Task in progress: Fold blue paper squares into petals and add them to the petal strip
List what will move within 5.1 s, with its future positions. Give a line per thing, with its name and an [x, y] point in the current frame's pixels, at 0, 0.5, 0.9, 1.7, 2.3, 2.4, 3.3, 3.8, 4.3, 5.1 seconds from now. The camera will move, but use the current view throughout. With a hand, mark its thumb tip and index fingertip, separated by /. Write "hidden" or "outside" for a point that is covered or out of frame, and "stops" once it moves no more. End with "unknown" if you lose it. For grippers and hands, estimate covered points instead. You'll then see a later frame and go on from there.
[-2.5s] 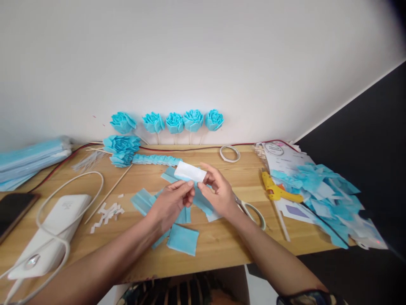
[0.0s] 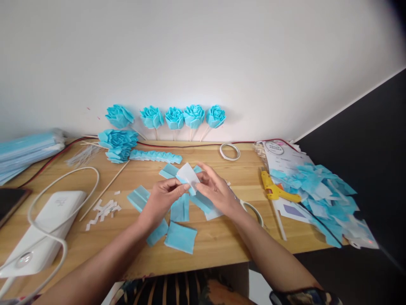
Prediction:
blue and white paper square: [188, 177] [192, 178] [191, 182] [197, 187] [195, 189] [195, 189] [191, 183] [190, 183] [190, 182] [180, 200]
left hand: [191, 185]/[186, 195] [190, 185]/[188, 190] [192, 187]/[186, 195] [190, 187]/[189, 188] [191, 190]/[188, 196] [191, 191]/[188, 197] [185, 186]/[182, 192] [185, 186]/[184, 189] [180, 179]/[185, 179] [188, 195]/[194, 170]
right hand: [196, 185]/[195, 163] [196, 186]/[194, 164] [198, 184]/[193, 165] [197, 190]/[195, 163] [202, 184]/[201, 159] [202, 184]/[200, 159] [211, 179]/[208, 172] [201, 182]/[197, 182] [207, 180]/[203, 182] [196, 191]/[195, 192]

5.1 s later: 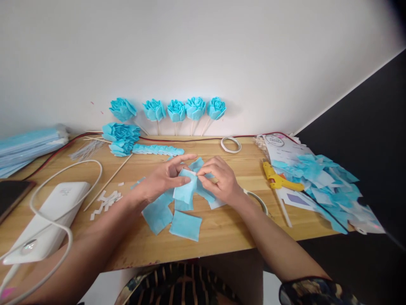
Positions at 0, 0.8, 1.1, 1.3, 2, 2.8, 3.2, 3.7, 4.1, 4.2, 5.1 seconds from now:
left hand: [192, 179]/[197, 157] [191, 177]/[193, 155] [191, 178]/[197, 156] [191, 179]/[198, 156] [195, 180]/[200, 158] [194, 176]/[193, 152] [195, 177]/[194, 154] [195, 177]/[193, 153] [195, 178]/[193, 153] [196, 178]/[193, 153] [193, 175]/[190, 148]
right hand: [200, 176]/[199, 177] [202, 171]/[199, 171] [197, 176]/[195, 175] [197, 177]/[195, 176] [199, 173]/[199, 178] [200, 174]/[196, 173] [200, 174]/[198, 176] [203, 170]/[199, 174] [199, 174]/[196, 173] [199, 173]/[196, 174] [207, 165]/[199, 157]

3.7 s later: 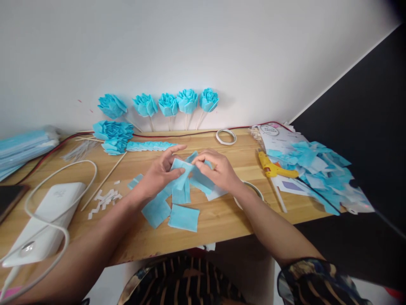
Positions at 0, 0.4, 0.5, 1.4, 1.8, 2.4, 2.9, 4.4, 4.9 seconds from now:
blue and white paper square: [182, 173] [180, 174] [180, 174] [179, 171] [179, 166] [187, 161] [186, 159] [187, 158] [193, 161]
left hand: [189, 169]/[187, 146] [189, 170]/[186, 146] [190, 170]/[187, 146] [187, 167]/[183, 142] [182, 161]/[174, 135] [178, 157]/[174, 138] [178, 157]/[174, 139] [186, 160]/[186, 169] [189, 168]/[190, 173]
right hand: [197, 163]/[194, 166] [193, 166]/[190, 166] [194, 166]/[191, 167] [201, 157]/[193, 150] [189, 173]/[183, 148] [193, 166]/[188, 162] [195, 162]/[191, 156] [199, 160]/[195, 143] [194, 167]/[194, 138]

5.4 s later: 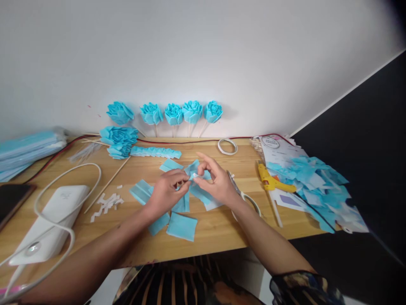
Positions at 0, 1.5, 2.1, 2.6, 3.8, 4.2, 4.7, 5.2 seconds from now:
blue and white paper square: [193, 177] [199, 179] [186, 169] [188, 169] [187, 165] [187, 166] stops
left hand: [189, 181]/[190, 187] [193, 182]/[193, 184] [184, 171]/[181, 180] [185, 173]/[182, 182] [187, 172]/[180, 187] [188, 173]/[179, 188] [187, 172]/[178, 186] [188, 174]/[179, 184]
right hand: [196, 178]/[195, 152] [197, 176]/[196, 152] [194, 187]/[188, 173] [190, 181]/[186, 185] [193, 177]/[189, 177] [194, 173]/[195, 174] [193, 174]/[190, 166] [192, 175]/[193, 174]

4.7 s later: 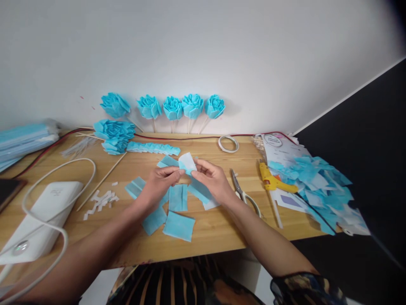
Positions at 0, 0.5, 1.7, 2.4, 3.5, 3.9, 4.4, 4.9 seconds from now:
blue and white paper square: [187, 164] [187, 166] [195, 173] [191, 174] [187, 177] [187, 177] [187, 174] [190, 175]
left hand: [185, 171]/[175, 185] [186, 172]/[177, 183] [189, 178]/[188, 186] [187, 177]/[184, 185] [185, 171]/[183, 183] [186, 170]/[183, 181] [185, 169]/[182, 179] [186, 171]/[185, 178]
right hand: [191, 173]/[189, 163] [191, 174]/[192, 173] [190, 177]/[191, 176] [196, 169]/[196, 169] [195, 174]/[191, 176] [196, 174]/[191, 176] [198, 171]/[193, 160] [188, 179]/[188, 178]

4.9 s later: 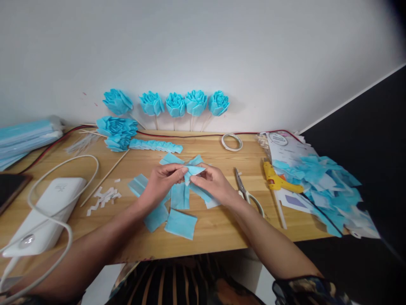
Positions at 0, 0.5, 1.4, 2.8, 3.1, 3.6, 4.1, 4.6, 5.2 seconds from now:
left hand: [188, 169]/[188, 176] [183, 162]/[188, 175] [191, 172]/[188, 176] [190, 179]/[187, 184] [193, 181]/[187, 186] [191, 178]/[187, 180] [187, 169]/[190, 168] [191, 176]/[187, 181] [189, 173]/[185, 178]
right hand: [190, 177]/[190, 176] [194, 175]/[196, 177] [195, 177]/[201, 180] [196, 174]/[195, 177] [200, 167]/[198, 171] [193, 177]/[197, 181] [198, 173]/[202, 177] [194, 178]/[197, 181] [216, 155]/[210, 152]

